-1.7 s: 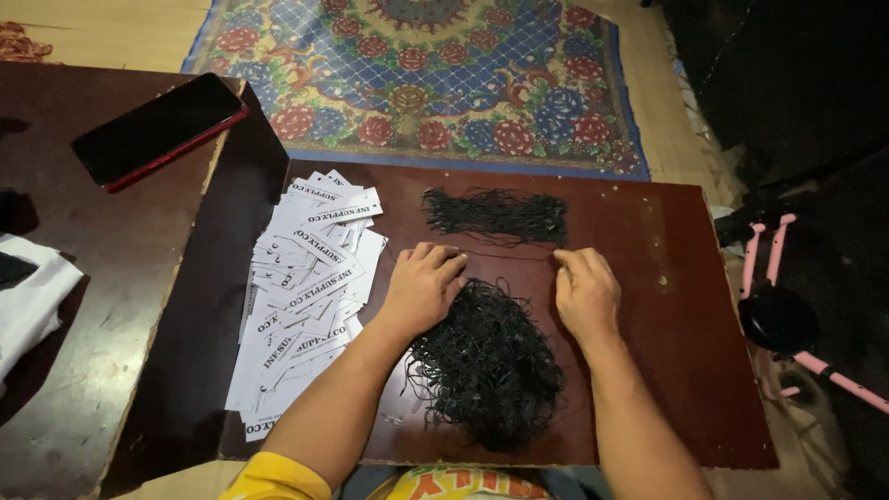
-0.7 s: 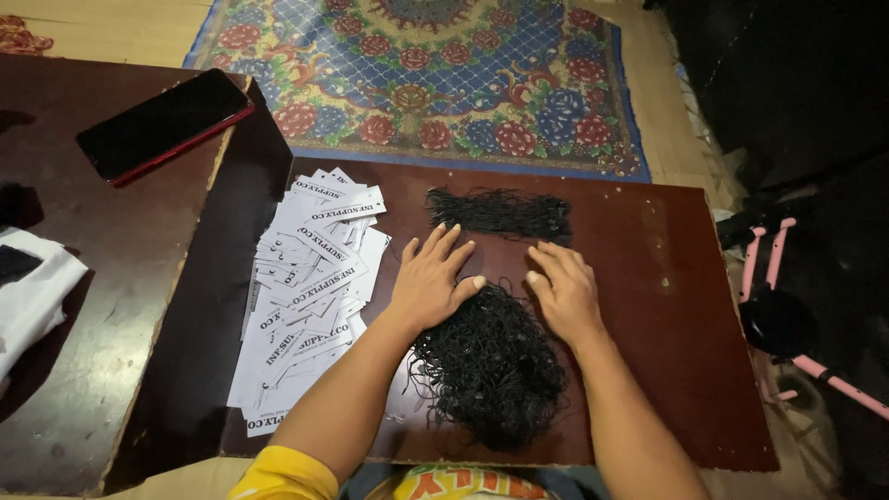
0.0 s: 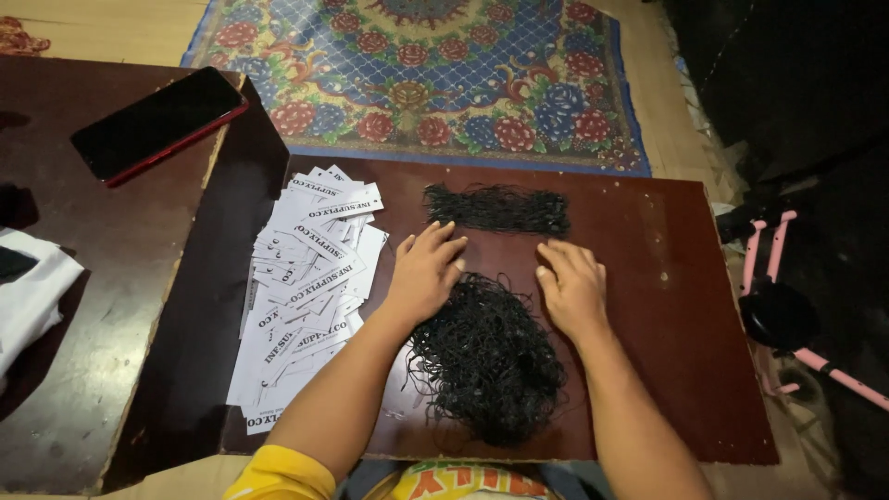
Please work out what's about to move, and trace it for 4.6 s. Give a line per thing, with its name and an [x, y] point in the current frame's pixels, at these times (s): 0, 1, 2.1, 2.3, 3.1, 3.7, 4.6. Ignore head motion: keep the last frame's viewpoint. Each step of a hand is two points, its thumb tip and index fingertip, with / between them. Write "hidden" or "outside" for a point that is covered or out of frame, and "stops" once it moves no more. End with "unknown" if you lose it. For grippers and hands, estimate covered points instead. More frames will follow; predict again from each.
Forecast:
left hand: [462, 264]/[464, 242] [430, 270]/[431, 266] [465, 298]/[472, 298] [479, 331]/[479, 311] [475, 316]/[475, 302] [478, 305]/[478, 306] [486, 312]/[487, 317]
right hand: [541, 269]/[540, 248] [519, 303]/[517, 298] [506, 310]/[502, 295] [488, 332]/[489, 307] [514, 297]/[520, 316] [504, 299]/[502, 304] [510, 293]/[505, 284]

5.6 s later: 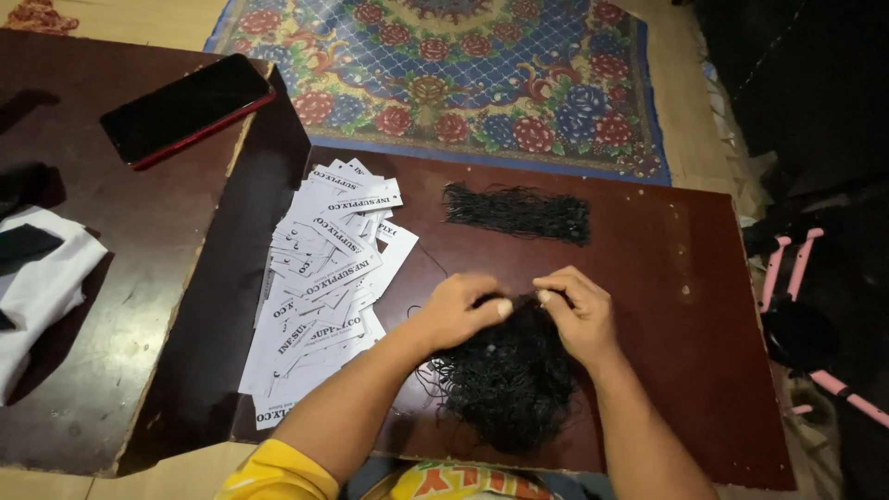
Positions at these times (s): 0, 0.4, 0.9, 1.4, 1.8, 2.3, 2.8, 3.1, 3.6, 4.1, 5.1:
single black string: hidden hidden hidden [531, 292] [524, 272] [536, 271] [527, 268] [527, 262] [527, 267] [539, 278] [528, 278]
left hand: [509, 307]/[511, 299] [518, 323]/[519, 322] [512, 301]/[508, 248] [515, 317]/[513, 319] [482, 290]/[488, 293] [493, 295]/[501, 298] [484, 283]/[503, 277] [483, 286]/[509, 262] [479, 285]/[507, 275] [497, 321]/[516, 301] [482, 301]/[495, 302]
right hand: [543, 288]/[535, 287] [535, 291]/[534, 287] [541, 290]/[535, 285] [551, 281]/[548, 275] [571, 271]/[566, 265] [595, 265]/[594, 255] [575, 271]/[572, 261] [573, 272]/[570, 262] [575, 272]/[572, 262] [587, 269]/[587, 259] [583, 271]/[580, 262]

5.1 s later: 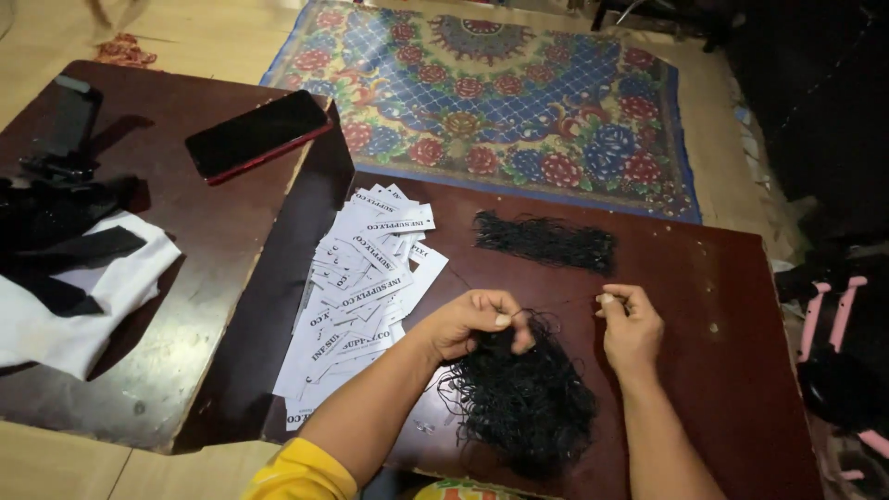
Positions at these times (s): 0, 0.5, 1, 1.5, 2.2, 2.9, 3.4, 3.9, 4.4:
single black string: [554, 303] [559, 300] [561, 302] [570, 312] [569, 306] [563, 305] [563, 310] [557, 302] [553, 298]
left hand: [509, 320]/[522, 323] [513, 330]/[537, 306] [502, 332]/[539, 301] [509, 332]/[513, 337] [503, 339]/[537, 296] [501, 299]/[514, 280] [528, 326]/[543, 313] [513, 298]/[515, 297] [501, 301]/[494, 299]
right hand: [609, 300]/[607, 291] [613, 298]/[612, 290] [615, 299]/[614, 290] [641, 294]/[642, 285] [631, 295]/[631, 286] [633, 295]/[634, 286] [600, 299]/[597, 292] [618, 292]/[614, 292] [618, 292]/[621, 286]

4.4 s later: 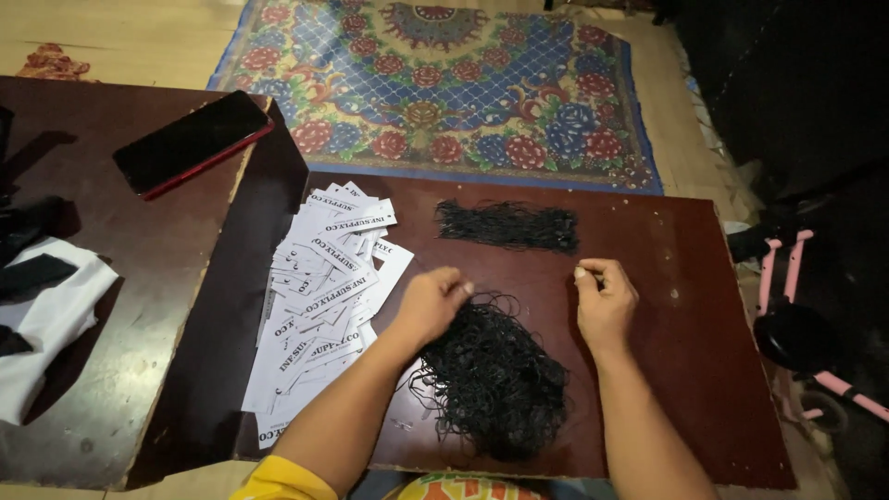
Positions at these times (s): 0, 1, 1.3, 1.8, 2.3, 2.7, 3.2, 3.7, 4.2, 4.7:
single black string: [521, 282] [505, 269] [506, 269] [506, 266] [507, 259] [507, 259] [507, 258] stops
left hand: [471, 290]/[464, 288] [434, 262]/[435, 254] [435, 265]/[440, 264] [443, 285]/[445, 262] [457, 277]/[447, 250] [457, 278]/[448, 249] [456, 279]/[447, 249] [457, 278]/[447, 249] [463, 279]/[448, 244] [452, 274]/[445, 237]
right hand: [584, 270]/[585, 264] [583, 278]/[579, 270] [584, 280]/[577, 272] [574, 285]/[562, 276] [558, 277]/[568, 258] [547, 278]/[562, 253] [548, 278]/[565, 259] [554, 281]/[565, 264] [555, 282]/[568, 258] [528, 308]/[521, 299]

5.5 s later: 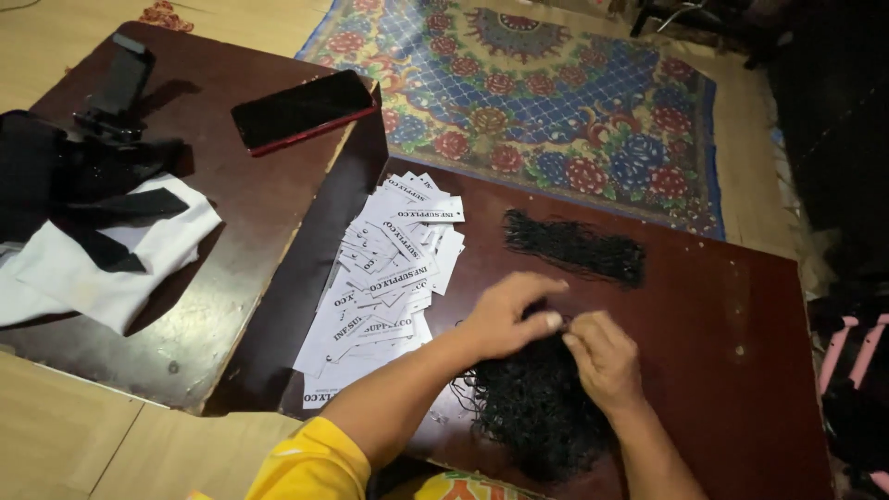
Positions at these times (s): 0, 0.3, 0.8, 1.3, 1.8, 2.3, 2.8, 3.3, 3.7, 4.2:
single black string: hidden hidden [559, 316] [581, 313] [584, 297] [591, 311] [562, 288] stops
left hand: [559, 322]/[563, 288] [559, 334]/[565, 338] [554, 326]/[558, 312] [553, 330]/[557, 332] [540, 300]/[546, 300] [532, 319]/[537, 318] [500, 276]/[489, 274] [498, 272]/[489, 267] [498, 270]/[493, 263] [512, 290]/[508, 262]
right hand: [565, 335]/[567, 335] [597, 320]/[591, 328] [565, 329]/[559, 321] [617, 310]/[613, 309] [641, 305]/[641, 301] [660, 304]/[659, 303] [631, 305]/[633, 304] [620, 312]/[624, 306] [627, 311]/[630, 305] [617, 314]/[622, 307]

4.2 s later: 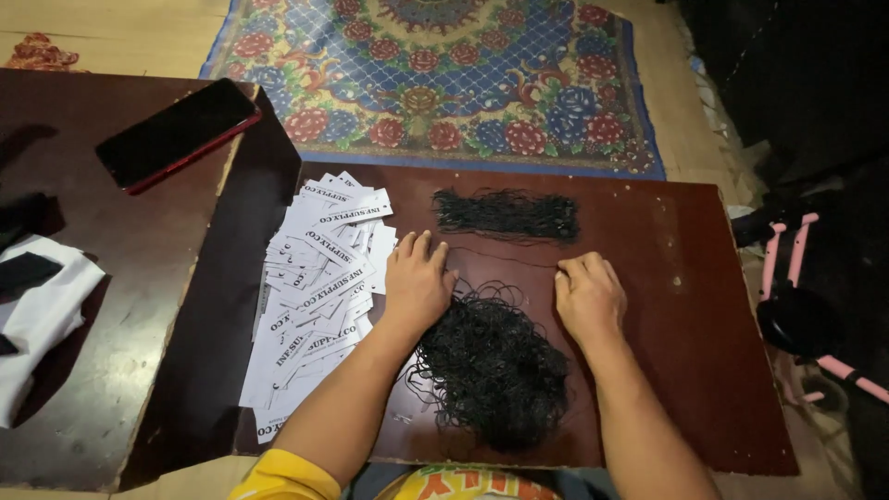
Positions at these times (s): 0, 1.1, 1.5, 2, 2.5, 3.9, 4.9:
single black string: [503, 258] [506, 247] [508, 242] [506, 241] hidden hidden hidden
left hand: [455, 274]/[444, 247] [467, 273]/[445, 241] [470, 270]/[446, 234] [462, 263]/[444, 227] [481, 304]/[473, 295] [512, 332]/[513, 330] [517, 315]/[511, 277]
right hand: [560, 275]/[562, 267] [553, 273]/[566, 256] [549, 270]/[567, 251] [532, 286]/[532, 268] [519, 316]/[516, 308] [544, 285]/[539, 278] [515, 302]/[506, 297]

